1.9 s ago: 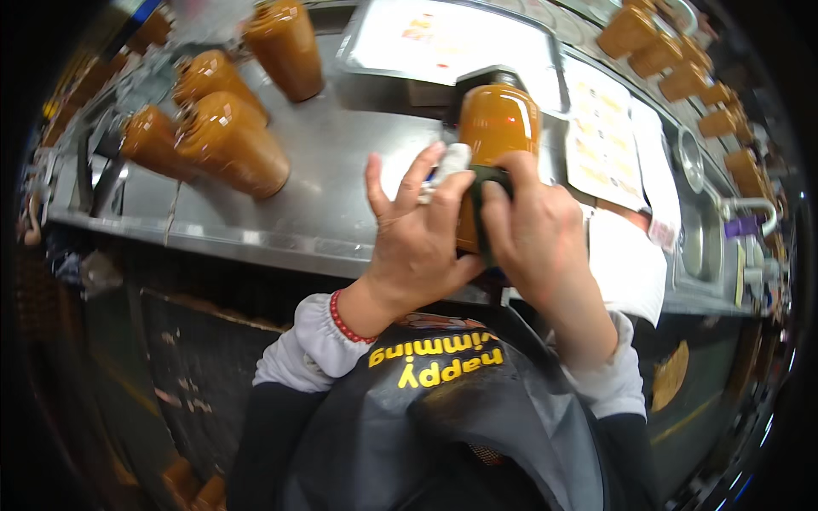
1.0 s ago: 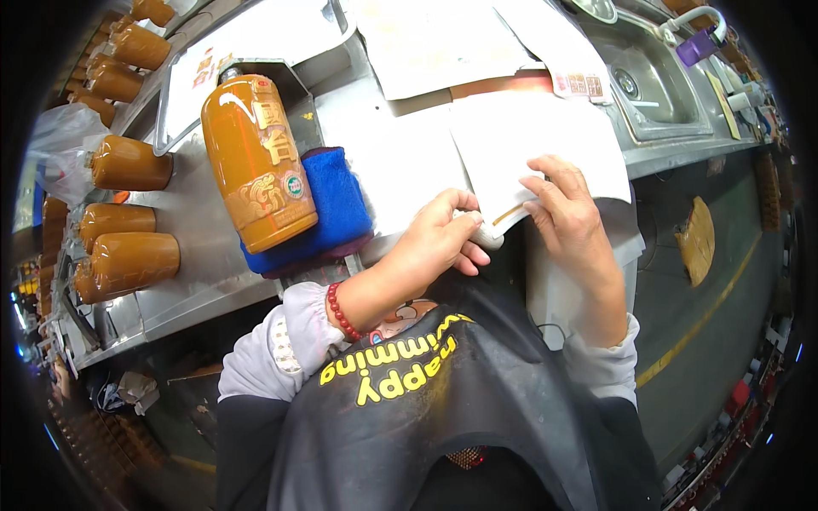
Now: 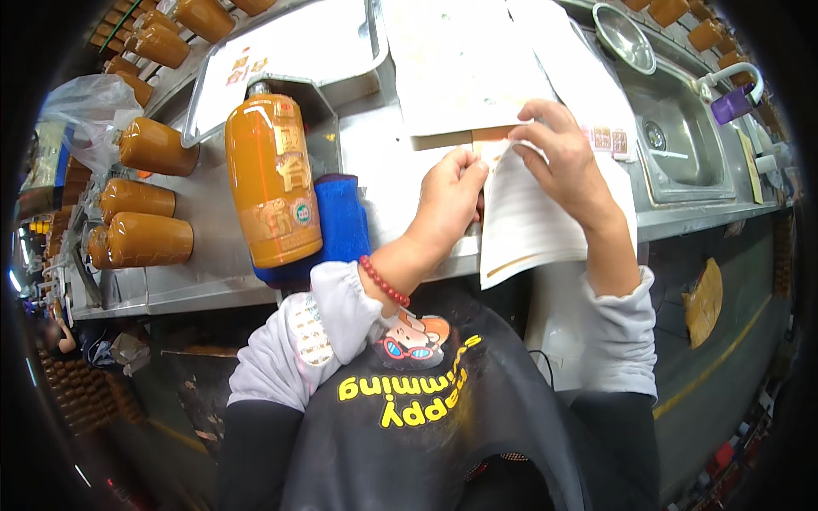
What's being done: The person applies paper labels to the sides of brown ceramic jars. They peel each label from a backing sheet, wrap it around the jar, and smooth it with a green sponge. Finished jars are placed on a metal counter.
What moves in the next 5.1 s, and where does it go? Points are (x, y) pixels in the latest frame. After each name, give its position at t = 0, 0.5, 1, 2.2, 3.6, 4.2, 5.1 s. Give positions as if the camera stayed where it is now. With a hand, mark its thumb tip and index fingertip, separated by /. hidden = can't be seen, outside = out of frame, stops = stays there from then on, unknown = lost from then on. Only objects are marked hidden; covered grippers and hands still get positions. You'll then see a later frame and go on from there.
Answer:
brown ceramic bottle: (272, 176) (272, 176) (272, 176) (272, 176) (272, 176) (277, 176) (257, 187)
white cover paper: (550, 215) (562, 212) (558, 215) (687, 294) hidden hidden hidden
backing sheet of gold strips: (492, 152) (499, 152) (501, 151) (559, 213) (543, 208) (535, 206) (535, 206)
thin gold strip label: hidden hidden hidden hidden (552, 101) (376, 220) (308, 269)
left hand: (488, 163)/(491, 171) (509, 173)/(504, 176) (504, 176)/(507, 185) (486, 181)/(497, 164) (483, 206)/(478, 162) (298, 252)/(235, 211) (266, 274)/(250, 213)
right hand: (523, 146)/(522, 137) (529, 162)/(537, 162) (523, 167)/(531, 170) (716, 328)/(712, 320) (566, 125)/(569, 124) (410, 234)/(404, 230) (342, 275)/(322, 275)

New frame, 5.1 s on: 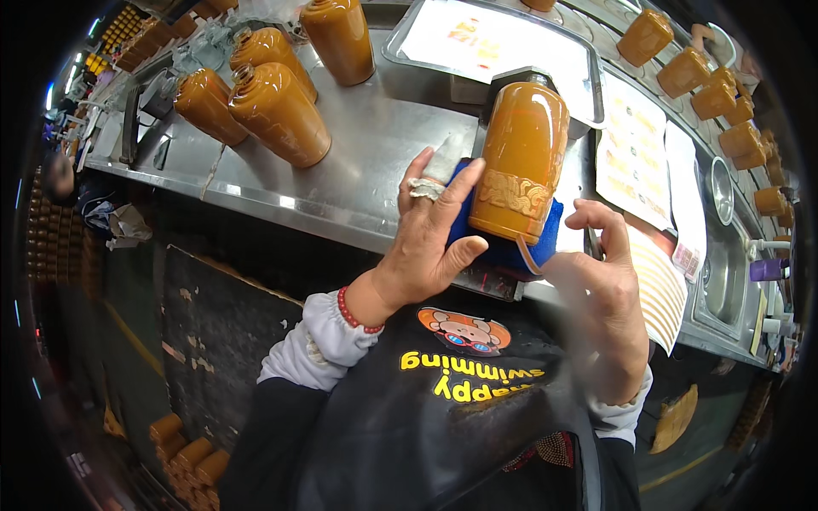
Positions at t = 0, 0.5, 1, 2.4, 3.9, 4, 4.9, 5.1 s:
thin gold strip label: (528, 257) (512, 236) (517, 236) (509, 236) (523, 241) stops
left hand: (491, 241)/(486, 174) (484, 224)/(473, 221) (499, 222)/(472, 189) (486, 216)/(467, 183) (472, 256)/(487, 262) (472, 256)/(491, 258) (473, 250)/(488, 264) (478, 247)/(492, 263)
right hand: (553, 276)/(554, 270) (536, 246)/(547, 247) (542, 242)/(551, 244) (526, 241)/(545, 246) (537, 255)/(550, 256) (540, 256)/(553, 257) stops

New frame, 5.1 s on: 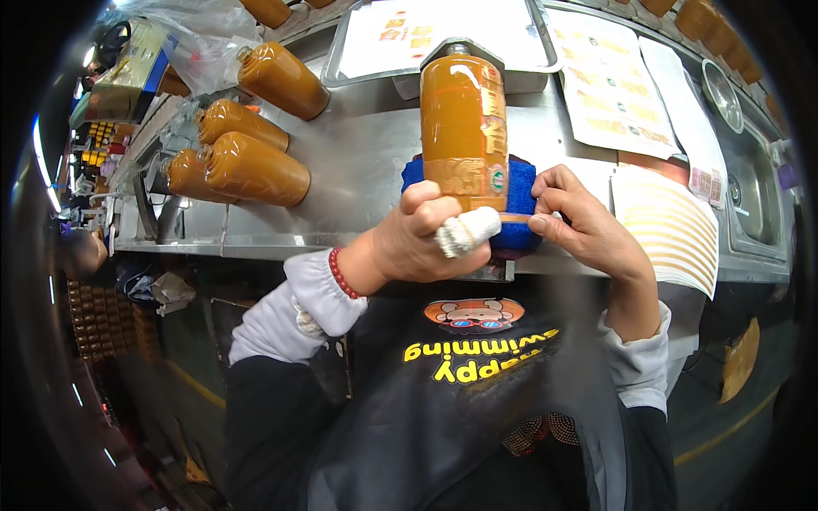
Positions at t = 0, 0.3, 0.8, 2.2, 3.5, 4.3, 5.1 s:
thin gold strip label: (511, 218) (513, 217) (509, 218) (495, 216) (489, 217) (470, 217) (491, 218)
left hand: (461, 236)/(475, 249) (462, 239)/(477, 249) (458, 241)/(474, 250) (452, 241)/(471, 249) (450, 243)/(466, 250) (462, 222)/(448, 180) (480, 211)/(436, 140)
right hand: (529, 225)/(542, 226) (529, 223)/(548, 226) (529, 223)/(543, 222) (520, 214)/(543, 212) (511, 216)/(531, 210) (521, 213)/(525, 190) (511, 244)/(499, 211)

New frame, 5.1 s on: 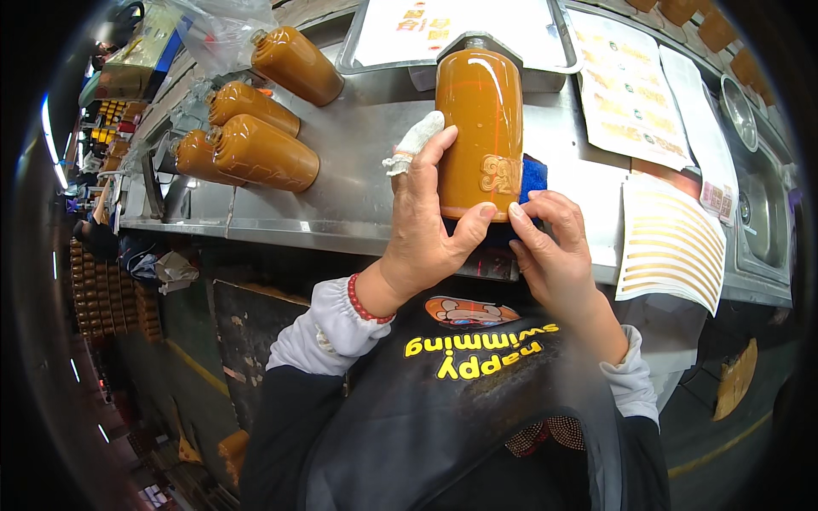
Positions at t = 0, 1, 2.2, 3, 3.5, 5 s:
left hand: (489, 208)/(449, 133) (471, 202)/(433, 131) (454, 231)/(480, 223) (484, 218)/(475, 156) (486, 212)/(466, 154) (477, 232)/(504, 213)
right hand: (518, 243)/(509, 209) (527, 247)/(504, 216) (523, 245)/(513, 206) (520, 244)/(511, 207) (519, 244)/(510, 206) (576, 217)/(573, 178)

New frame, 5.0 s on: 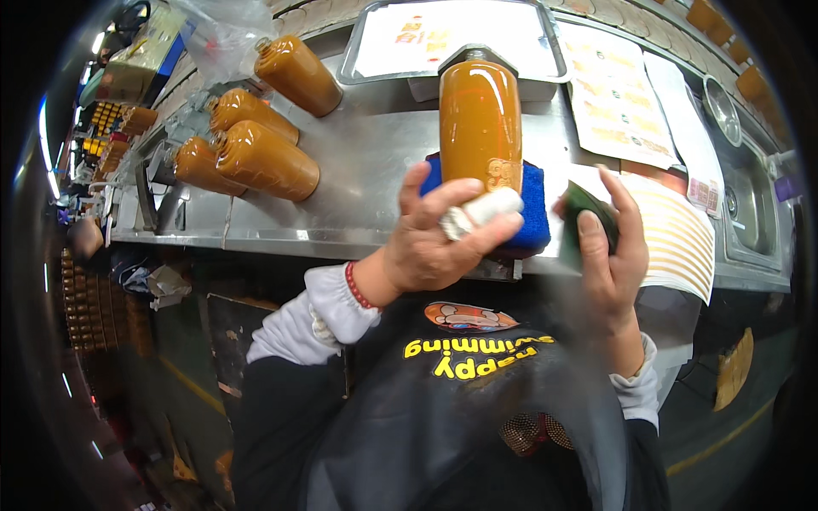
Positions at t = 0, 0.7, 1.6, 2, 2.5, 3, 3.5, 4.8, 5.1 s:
brown ceramic bottle: (481, 138) (479, 138) (480, 139) (474, 144) (464, 148) (468, 145) (468, 149) (483, 146) (483, 145)
flat dark green sponge: (585, 220) (520, 229) (518, 231) hidden hidden hidden hidden hidden hidden
thin gold strip label: hidden (472, 213) (469, 216) (471, 224) (463, 231) (465, 229) (469, 232) (484, 223) (481, 224)
square gold character label: hidden hidden hidden (719, 193) (707, 201) (710, 205) (669, 102) (474, 106) (480, 105)
left hand: (480, 234)/(507, 215) (476, 222)/(456, 158) (482, 222)/(441, 149) (480, 230)/(430, 147) (467, 237)/(413, 154) (469, 233)/(417, 150) (475, 239)/(421, 154) (492, 132)/(450, 85) (481, 119)/(453, 84)
right hand: (574, 216)/(570, 180) (523, 206)/(523, 196) (521, 211)/(519, 199) (681, 180)/(672, 156) (703, 204)/(713, 219) (712, 209)/(715, 217) (676, 105)/(678, 107) (514, 81)/(510, 67) (518, 155)/(500, 107)

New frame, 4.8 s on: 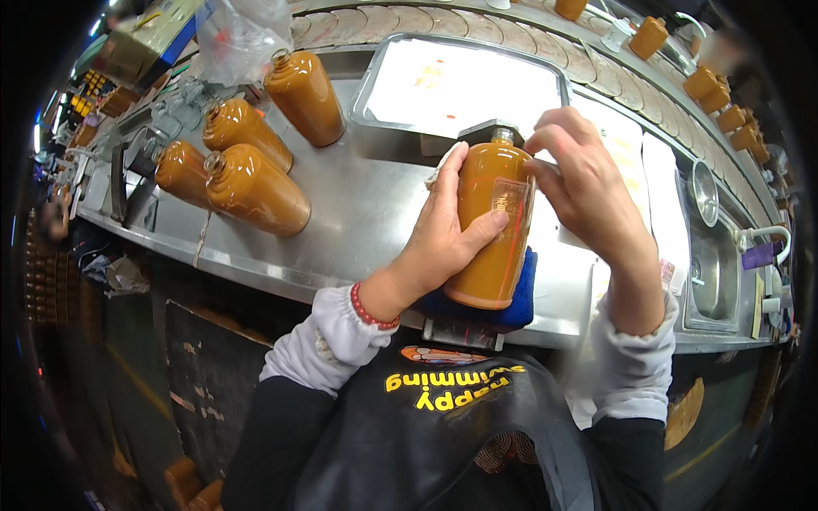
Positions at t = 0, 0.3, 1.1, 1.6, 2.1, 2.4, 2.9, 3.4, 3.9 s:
left hand: (505, 217)/(467, 151) (498, 202)/(470, 149) (504, 225)/(461, 155) (498, 228)/(462, 156) (496, 225)/(463, 159) (494, 223)/(461, 158) (489, 214)/(461, 153) (490, 217)/(459, 157) (496, 220)/(462, 156)
right hand: (538, 171)/(540, 158) (521, 239)/(518, 193) (507, 264)/(511, 212) (501, 271)/(509, 216) (502, 264)/(511, 208) (501, 265)/(513, 207) (499, 265)/(510, 209) (502, 262)/(514, 205) (506, 261)/(514, 205)

